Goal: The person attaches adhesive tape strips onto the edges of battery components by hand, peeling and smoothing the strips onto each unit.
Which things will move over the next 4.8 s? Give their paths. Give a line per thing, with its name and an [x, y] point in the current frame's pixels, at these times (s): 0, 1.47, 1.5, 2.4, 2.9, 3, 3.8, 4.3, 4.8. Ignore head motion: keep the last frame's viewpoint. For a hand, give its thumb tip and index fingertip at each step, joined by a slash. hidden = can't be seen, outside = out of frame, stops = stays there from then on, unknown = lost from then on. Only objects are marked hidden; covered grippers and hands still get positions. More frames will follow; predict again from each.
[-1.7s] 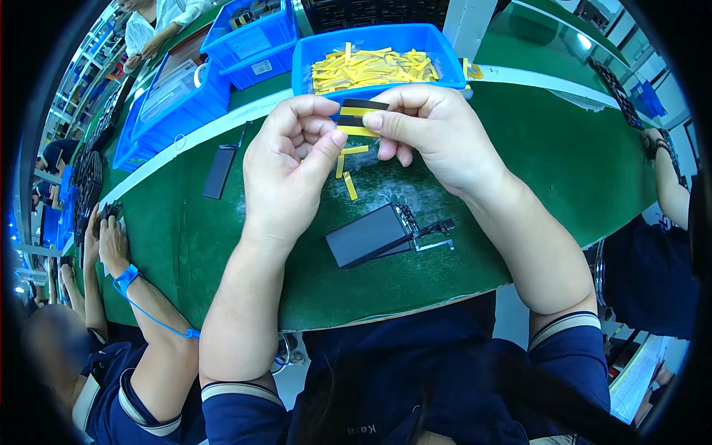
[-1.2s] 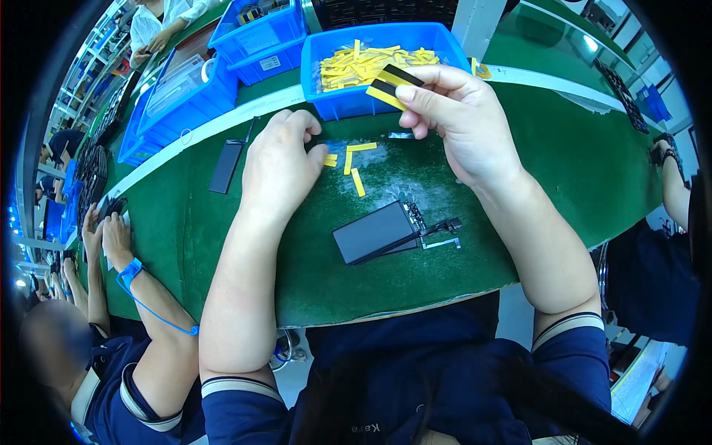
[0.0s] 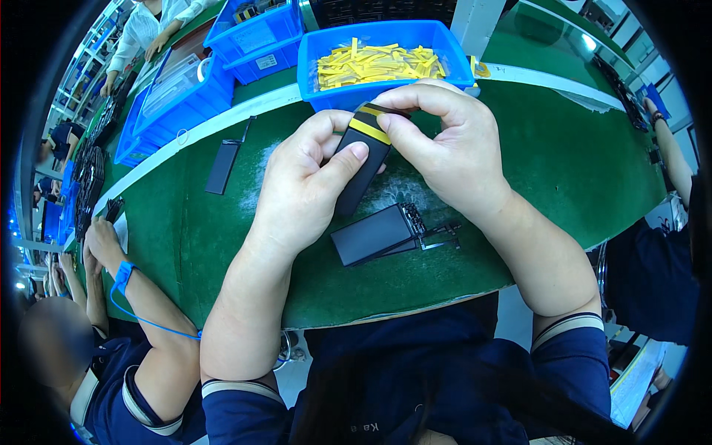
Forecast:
black battery with flex cable: [358, 167] [348, 149] [350, 149] [350, 154] [361, 154] [351, 155] [223, 168] stops
black battery with flex cable: [370, 235] [370, 235] [370, 235] [370, 235] [370, 235] [370, 235] [370, 235] [370, 235] [380, 216]
yellow and black adhesive tape strips: [373, 120] [356, 108] [358, 109] [384, 99] [393, 104] [381, 114] [369, 135] [376, 106] [375, 118]
left hand: [365, 143]/[367, 134] [348, 128]/[343, 105] [346, 131]/[339, 106] [349, 130]/[351, 102] [361, 141]/[349, 116] [355, 137]/[343, 113] [346, 149]/[348, 116] [334, 140]/[334, 118] [392, 220]/[380, 190]
right hand: [388, 114]/[381, 103] [387, 134]/[386, 130] [389, 132]/[388, 128] [394, 106]/[400, 93] [391, 119]/[401, 110] [387, 130]/[397, 122] [369, 153]/[375, 153] [391, 107]/[395, 102] [385, 113]/[384, 106]

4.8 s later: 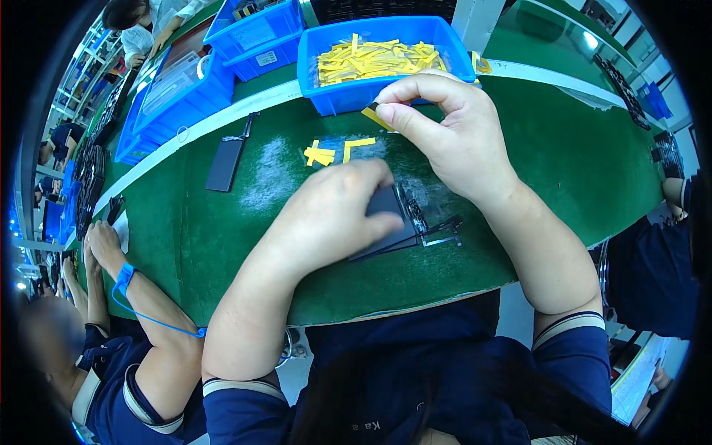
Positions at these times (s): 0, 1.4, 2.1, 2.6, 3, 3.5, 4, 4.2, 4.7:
black battery with flex cable: [382, 214] [350, 159] [349, 153] [355, 157] [357, 154] [354, 155] [355, 157] [348, 155] [359, 162]
yellow and black adhesive tape strips: [376, 115] [359, 118] [360, 127] [352, 121] [368, 128] [363, 130] [362, 121] [346, 110] [351, 136]
left hand: [394, 218]/[381, 187] [349, 128]/[347, 116] [353, 129]/[348, 127] [351, 125]/[347, 125] [357, 124]/[350, 128] [355, 126]/[351, 125] [349, 123]/[349, 124] [347, 118]/[348, 111] [366, 143]/[358, 98]
right hand: [386, 109]/[385, 102] [386, 122]/[391, 114] [374, 127]/[375, 121] [374, 133]/[381, 124] [381, 114]/[388, 109] [368, 126]/[367, 121] [393, 103]/[398, 92] [378, 134]/[375, 125] [381, 133]/[378, 129]

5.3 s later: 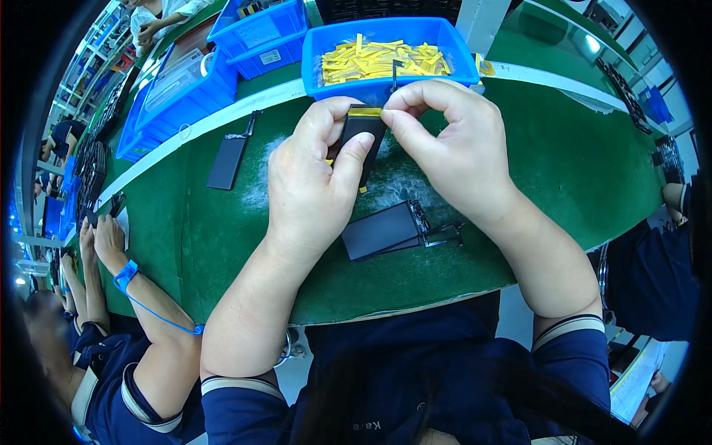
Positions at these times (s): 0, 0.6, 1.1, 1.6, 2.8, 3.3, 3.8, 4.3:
black battery with flex cable: [363, 147] [233, 151] [227, 161] stops
black battery with flex cable: [380, 230] [380, 230] [380, 230] [380, 230] [380, 230] [381, 181] [369, 160] [369, 162]
yellow and black adhesive tape strips: [366, 112] [354, 129] hidden hidden hidden hidden hidden hidden
yellow and black adhesive tape strips: hidden hidden hidden [476, 56] [390, 99] [380, 110] [383, 115] [380, 116]
left hand: [366, 138]/[354, 110] [225, 125]/[222, 118] [328, 145]/[330, 135] [323, 149]/[314, 134] [312, 149]/[310, 137] [386, 182]/[376, 166] [366, 142]/[372, 123] [367, 140]/[369, 125]
right hand: [391, 116]/[396, 115] [379, 133]/[384, 134] [416, 81]/[418, 80] [465, 61]/[482, 72] [390, 102]/[386, 95] [391, 107]/[387, 94] [395, 109]/[390, 96] [389, 113]/[390, 100]

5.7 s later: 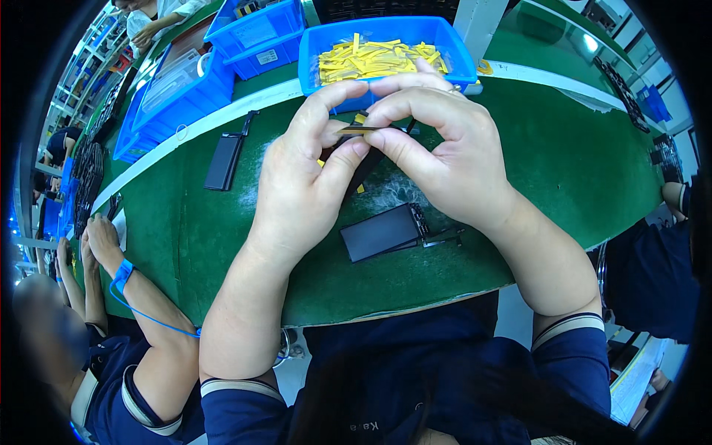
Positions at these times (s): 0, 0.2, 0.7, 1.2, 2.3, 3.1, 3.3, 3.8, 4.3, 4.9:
black battery with flex cable: [362, 161] [345, 152] [360, 154] [231, 152] [222, 162] stops
black battery with flex cable: [379, 233] [379, 233] [379, 233] [379, 233] [397, 222] [364, 172] [364, 174] [348, 160] [359, 151] [358, 154]
yellow and black adhesive tape strips: [358, 129] [382, 90] [388, 104] [373, 117] [373, 112] [379, 135] [372, 131] [356, 122] [364, 126] [354, 130]
left hand: [364, 138]/[358, 99] [344, 124]/[347, 95] [351, 128]/[343, 107] [217, 124]/[212, 118] [403, 234]/[396, 201] [368, 148]/[370, 135] [370, 149]/[367, 137] [349, 129]/[348, 121] [357, 128]/[347, 125] [360, 134]/[350, 104]
right hand: [379, 132]/[382, 121] [400, 105]/[403, 91] [392, 114]/[399, 105] [376, 128]/[383, 128] [385, 114]/[384, 106] [384, 121]/[383, 118] [383, 123]/[385, 120] [374, 132]/[385, 119] [376, 124]/[391, 119] [383, 131]/[383, 126]

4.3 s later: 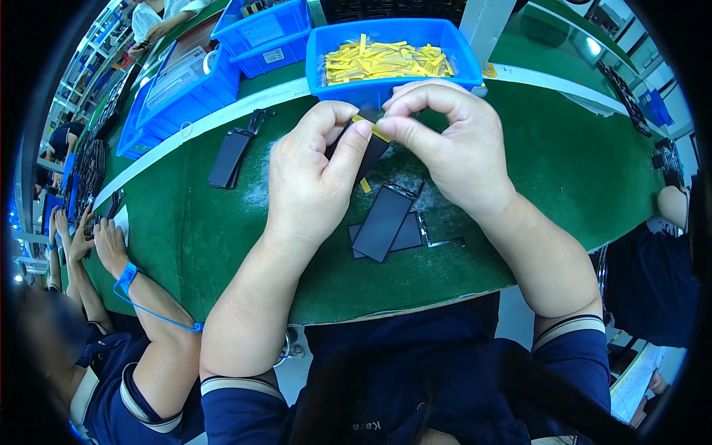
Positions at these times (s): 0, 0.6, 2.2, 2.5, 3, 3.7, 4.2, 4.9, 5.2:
black battery with flex cable: [366, 150] [365, 153] [224, 159] stops
black battery with flex cable: [383, 224] [383, 224] [383, 224] [383, 224] [400, 223] [397, 234] stops
stack of black batteries: hidden hidden hidden hidden hidden hidden hidden [635, 178] [609, 225]
left hand: [364, 127]/[355, 124] [367, 133]/[358, 104] [343, 137]/[347, 120] [321, 144]/[318, 137] [394, 236]/[395, 190] [307, 149]/[308, 137] [219, 123]/[208, 128] [239, 133]/[243, 124] [298, 129]/[305, 118]
right hand: [384, 124]/[398, 120] [391, 132]/[391, 126] [380, 143]/[380, 143] [385, 133]/[388, 128] [398, 111]/[402, 102] [636, 158]/[641, 161] [653, 154]/[666, 157] [631, 200]/[646, 177] [598, 252]/[622, 223]

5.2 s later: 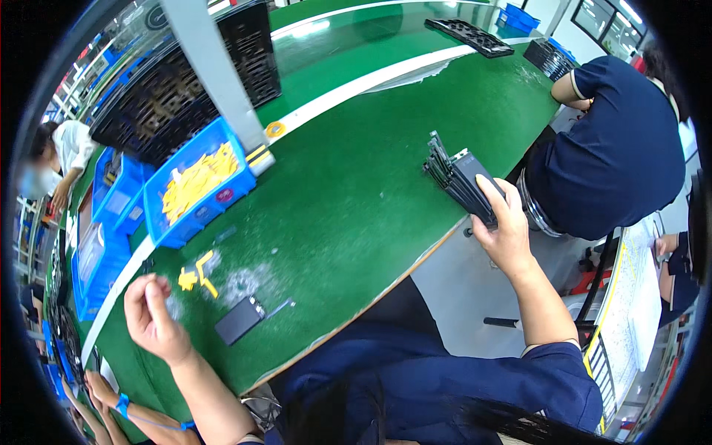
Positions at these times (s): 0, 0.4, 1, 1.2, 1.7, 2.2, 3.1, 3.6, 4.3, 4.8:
stack of black batteries: [472, 185] [459, 213] [227, 309] [194, 313] [227, 318] [224, 315] [219, 326] stops
yellow and black adhesive tape strips: [258, 157] [258, 157] hidden hidden hidden hidden [265, 139] [267, 138] [169, 238] [169, 226]
left hand: [149, 285]/[150, 276] [252, 302]/[252, 298] [227, 351]/[251, 266] [196, 332]/[214, 287] [248, 341]/[247, 312] [243, 334]/[234, 312] [238, 336]/[221, 267] [176, 263]/[174, 242] [168, 254]/[161, 234] [195, 277]/[180, 264]
right hand: [479, 215]/[481, 175] [468, 240]/[475, 201] [253, 354]/[247, 288] [241, 353]/[233, 330] [274, 384]/[258, 372] [256, 368]/[239, 357] [272, 132]/[282, 127] [272, 132]/[288, 127] [174, 228]/[174, 218] [176, 221]/[177, 209]

